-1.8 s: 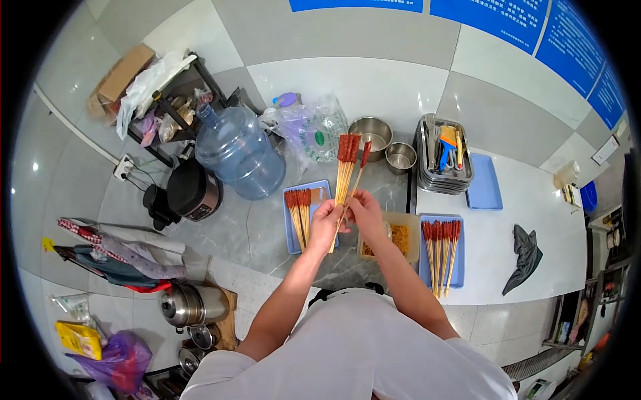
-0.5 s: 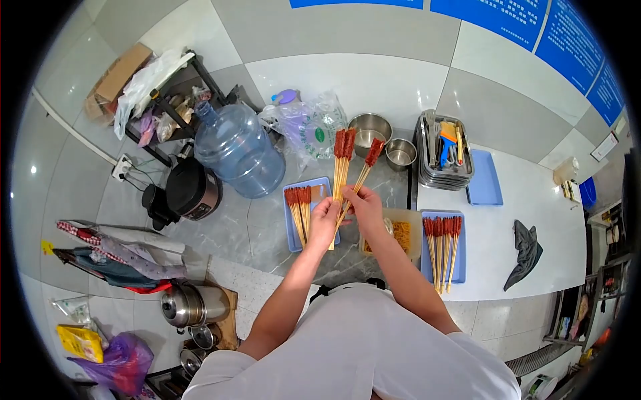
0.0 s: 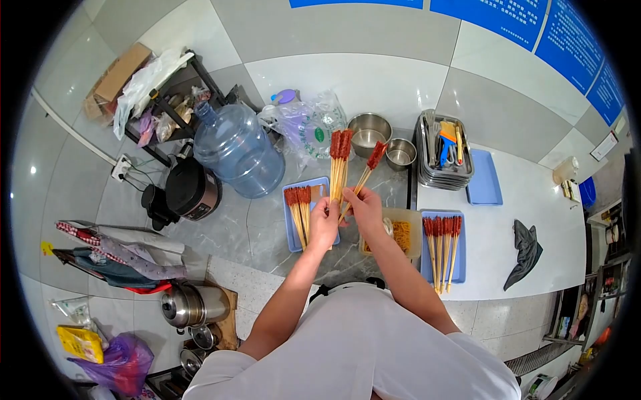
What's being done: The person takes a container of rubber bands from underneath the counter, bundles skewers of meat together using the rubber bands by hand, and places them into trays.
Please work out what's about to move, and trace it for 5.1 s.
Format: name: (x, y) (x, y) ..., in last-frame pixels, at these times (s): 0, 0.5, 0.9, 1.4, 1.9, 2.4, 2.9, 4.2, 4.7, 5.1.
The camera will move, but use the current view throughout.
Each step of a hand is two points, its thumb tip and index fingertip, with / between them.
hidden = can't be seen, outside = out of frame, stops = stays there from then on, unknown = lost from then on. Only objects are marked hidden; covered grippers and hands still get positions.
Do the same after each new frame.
bunch of meat skewers: (337, 177) (334, 177) (329, 178) (335, 180) (333, 179) (340, 181) (330, 181) (334, 181) (333, 181) (322, 188)

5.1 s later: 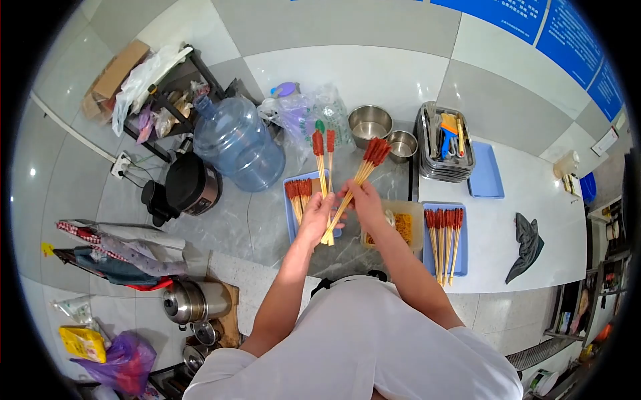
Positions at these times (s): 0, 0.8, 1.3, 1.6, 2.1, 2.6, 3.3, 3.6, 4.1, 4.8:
bunch of meat skewers: (324, 180) (405, 183) (458, 191) (458, 219) (448, 237) hidden hidden hidden hidden hidden
bunch of meat skewers: (360, 179) (439, 177) (497, 206) (496, 228) (482, 232) (480, 227) (438, 202) (385, 203) (361, 212) (366, 210)
left hand: (330, 193)/(332, 200) (409, 208)/(405, 211) (452, 214)/(457, 220) (454, 242)/(458, 239) (453, 265)/(451, 257) (472, 255)/(469, 252) (440, 237)/(440, 236) (411, 227)/(411, 226) (388, 232)/(388, 233) (390, 233)/(392, 234)
right hand: (351, 181)/(347, 188) (431, 188)/(422, 188) (488, 217)/(478, 215) (490, 240)/(483, 236) (484, 248)/(475, 246) (479, 239)/(471, 239) (443, 224)/(433, 225) (435, 218)/(419, 218) (416, 217)/(415, 216) (407, 222)/(409, 223)

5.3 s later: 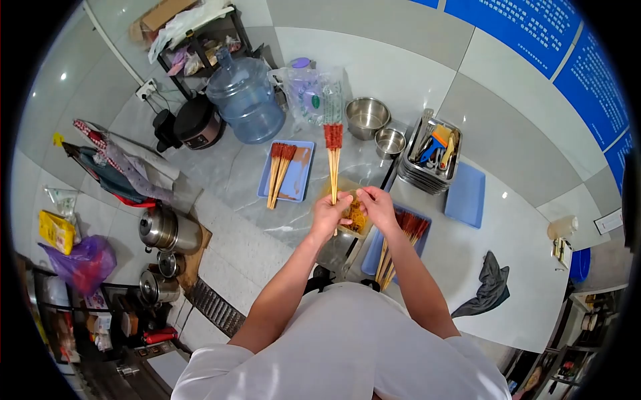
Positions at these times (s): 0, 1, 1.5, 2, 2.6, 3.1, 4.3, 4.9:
bunch of meat skewers: (334, 172) (327, 161) (307, 156) (303, 159) (265, 150) (248, 159) (352, 161) (374, 178)
left hand: (349, 196)/(350, 198) (337, 186)/(345, 190) (320, 184)/(331, 182) (317, 181)/(323, 187) (291, 165)/(299, 166) (283, 164)/(287, 164) (374, 181)/(376, 186) (396, 194)/(399, 195)
right hand: (359, 191)/(358, 196) (349, 180)/(346, 187) (328, 184)/(323, 184) (352, 178)/(338, 178) (341, 165)/(322, 163) (346, 159)/(321, 159) (407, 182)/(386, 187) (424, 209)/(415, 215)

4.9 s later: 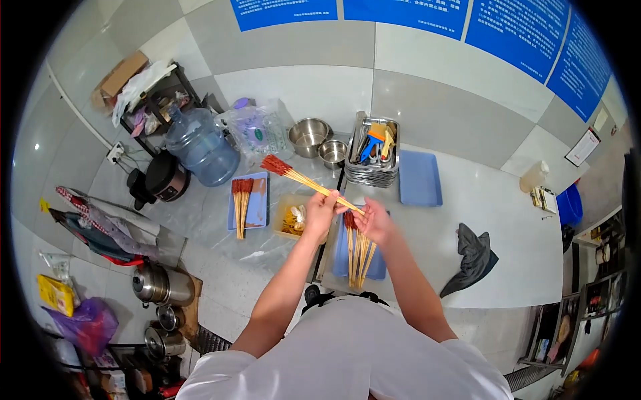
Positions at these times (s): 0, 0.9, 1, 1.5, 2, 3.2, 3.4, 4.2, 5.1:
bunch of meat skewers: (309, 183) (354, 235) (354, 236) (343, 234) hidden hidden hidden hidden hidden
bunch of meat skewers: (243, 206) (243, 206) (243, 206) (243, 206) (236, 197) (223, 175) (230, 172) (245, 152) (242, 157)
left hand: (332, 191)/(336, 192) (357, 261)/(351, 264) (356, 262)/(349, 264) (321, 233)/(321, 233) (241, 219)/(241, 222) (229, 197)/(232, 196) (237, 194)/(239, 192) (246, 176)/(251, 179) (244, 181)/(249, 183)
right hand: (368, 199)/(360, 207) (352, 270)/(357, 272) (350, 270)/(353, 274) (329, 226)/(328, 226) (254, 227)/(256, 228) (230, 189)/(232, 190) (237, 184)/(238, 184) (250, 170)/(252, 172) (247, 169)/(249, 172)

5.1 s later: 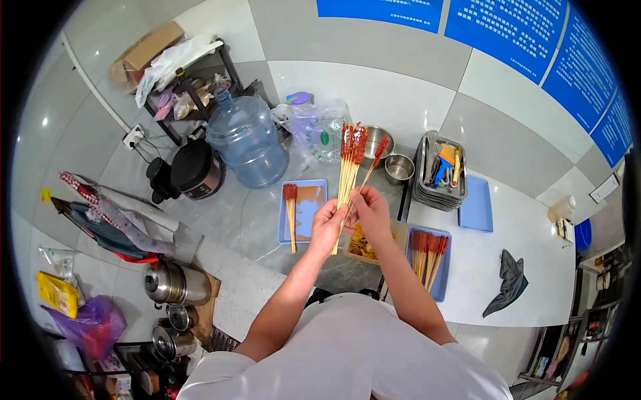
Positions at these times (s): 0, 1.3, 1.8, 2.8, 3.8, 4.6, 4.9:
bunch of meat skewers: (347, 177) (357, 177) (341, 178) (362, 175) stops
bunch of meat skewers: (366, 178) (378, 182) (378, 185) (381, 179) stops
right hand: (352, 192)/(352, 195) (360, 192)/(360, 193) (366, 193)/(364, 196) (367, 189)/(364, 190) stops

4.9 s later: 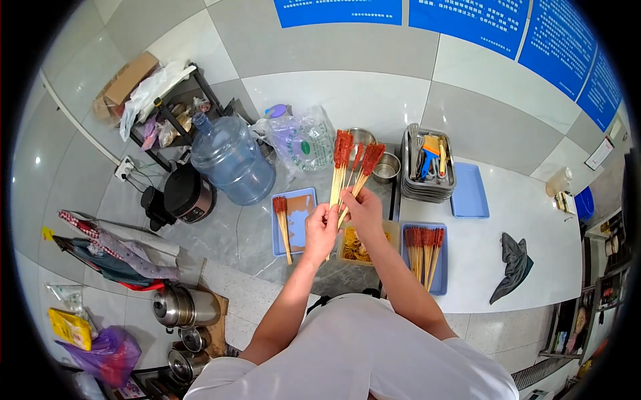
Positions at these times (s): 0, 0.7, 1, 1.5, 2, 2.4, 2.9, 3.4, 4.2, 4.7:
bunch of meat skewers: (338, 181) (334, 181) (334, 179) (325, 180) (358, 195) (383, 209) (382, 210) (381, 210) (429, 256) (446, 254)
bunch of meat skewers: (361, 183) (355, 182) (357, 182) (352, 181) (376, 199) (406, 205) (434, 180) (425, 192) (477, 251) (471, 248)
left hand: (336, 207)/(340, 211) (333, 206)/(339, 212) (333, 206)/(339, 211) (328, 204)/(334, 210) (358, 223)/(357, 228) (383, 236)/(380, 242) (384, 239)/(382, 246) (383, 238)/(387, 247) (437, 269)/(432, 273) (458, 265)/(458, 264)
right hand: (344, 192)/(344, 193) (340, 192)/(340, 191) (343, 192)/(342, 193) (341, 196)/(339, 199) (367, 215)/(361, 224) (401, 216)/(393, 227) (429, 183)/(422, 194) (417, 214)/(404, 220) (473, 268)/(462, 272) (474, 264)/(466, 273)

